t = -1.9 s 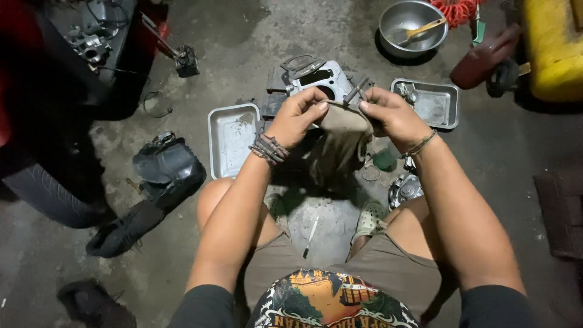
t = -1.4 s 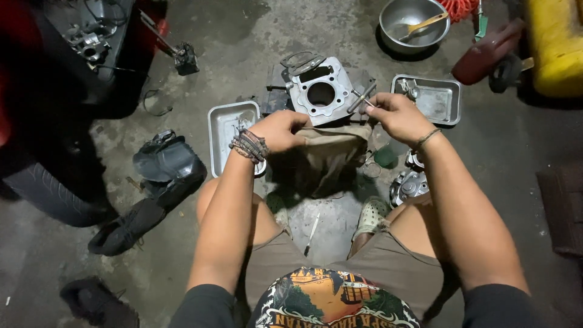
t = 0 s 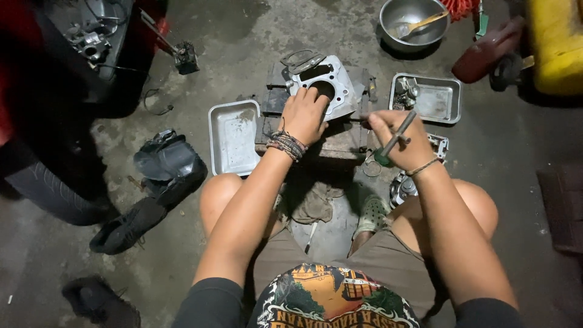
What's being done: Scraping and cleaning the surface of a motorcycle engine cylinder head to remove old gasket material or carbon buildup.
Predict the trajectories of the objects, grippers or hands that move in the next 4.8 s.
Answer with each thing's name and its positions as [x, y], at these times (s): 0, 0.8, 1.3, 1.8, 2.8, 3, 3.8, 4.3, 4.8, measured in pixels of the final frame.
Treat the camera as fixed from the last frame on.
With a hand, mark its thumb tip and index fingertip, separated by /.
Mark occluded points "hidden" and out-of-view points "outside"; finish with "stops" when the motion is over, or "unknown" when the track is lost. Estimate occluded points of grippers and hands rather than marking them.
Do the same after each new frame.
T-handle metal scraper tool: [387, 130] [367, 147] [368, 146] [366, 144] [362, 145] [362, 145] [358, 148] stops
right hand: [375, 117]/[367, 124] [354, 137]/[352, 126] [357, 133]/[349, 129] [356, 133]/[348, 130] [350, 137]/[345, 135] [353, 137]/[348, 134] [351, 143]/[348, 136] [346, 144]/[339, 142] [347, 145]/[346, 140]

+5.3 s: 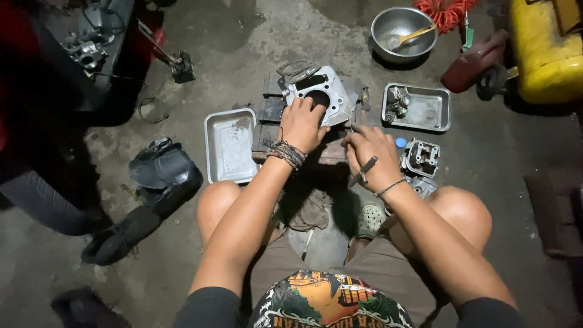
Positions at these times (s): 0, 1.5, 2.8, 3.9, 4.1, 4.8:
T-handle metal scraper tool: [357, 155] [351, 152] [351, 155] [349, 157] [345, 156] [353, 155]
right hand: [349, 148]/[346, 143] [340, 146]/[334, 149] [334, 160]/[339, 150] [336, 164]/[342, 156] [332, 169]/[336, 158] [339, 163]/[348, 152]

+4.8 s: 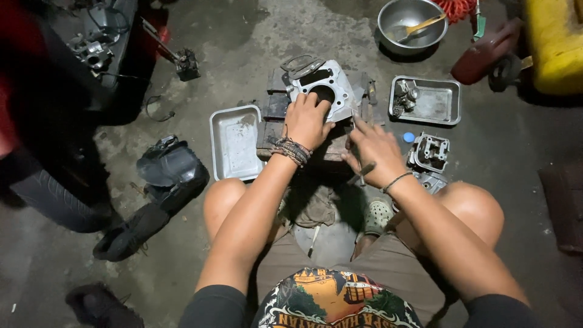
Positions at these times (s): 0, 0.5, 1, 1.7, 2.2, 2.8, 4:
right hand: [344, 159]/[353, 148] [348, 159]/[357, 146] [337, 160]/[346, 149] [343, 166]/[352, 153] [346, 161]/[357, 150] [343, 162]/[355, 150] [334, 171]/[343, 158]

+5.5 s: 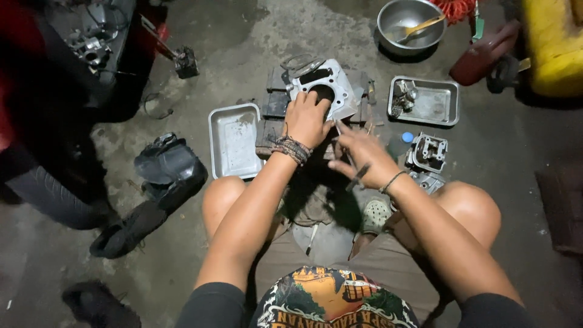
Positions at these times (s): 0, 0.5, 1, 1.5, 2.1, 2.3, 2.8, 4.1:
T-handle metal scraper tool: [348, 155] [353, 152] [352, 154] [358, 149] [358, 150] [355, 154] [350, 156] [352, 162]
right hand: [330, 169]/[340, 158] [338, 163]/[345, 153] [338, 166]/[346, 153] [346, 158]/[355, 147] [344, 160]/[355, 147] [338, 166]/[346, 154] [332, 172]/[340, 161] [334, 171]/[347, 157]

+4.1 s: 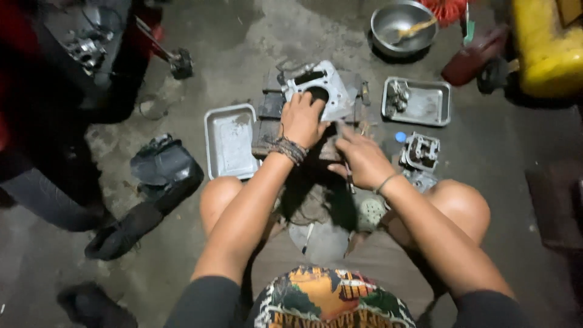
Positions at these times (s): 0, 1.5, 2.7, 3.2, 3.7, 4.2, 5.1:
T-handle metal scraper tool: [346, 160] [353, 155] [356, 153] [354, 155] stops
right hand: [329, 169]/[342, 156] [341, 140]/[341, 143] [343, 139]/[344, 145] [341, 144]/[345, 149] [341, 142]/[344, 151] [342, 145]/[344, 150] [337, 148]/[343, 151]

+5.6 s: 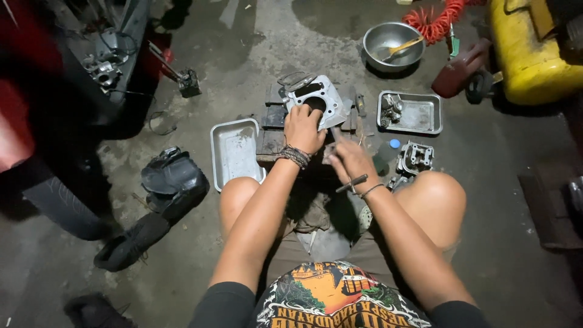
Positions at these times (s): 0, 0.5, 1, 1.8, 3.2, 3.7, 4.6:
right hand: [327, 158]/[334, 161] [325, 163]/[330, 163] [331, 153]/[337, 155] [337, 146]/[344, 151] [331, 154]/[337, 158] [329, 157]/[334, 159] [329, 162]/[332, 162]

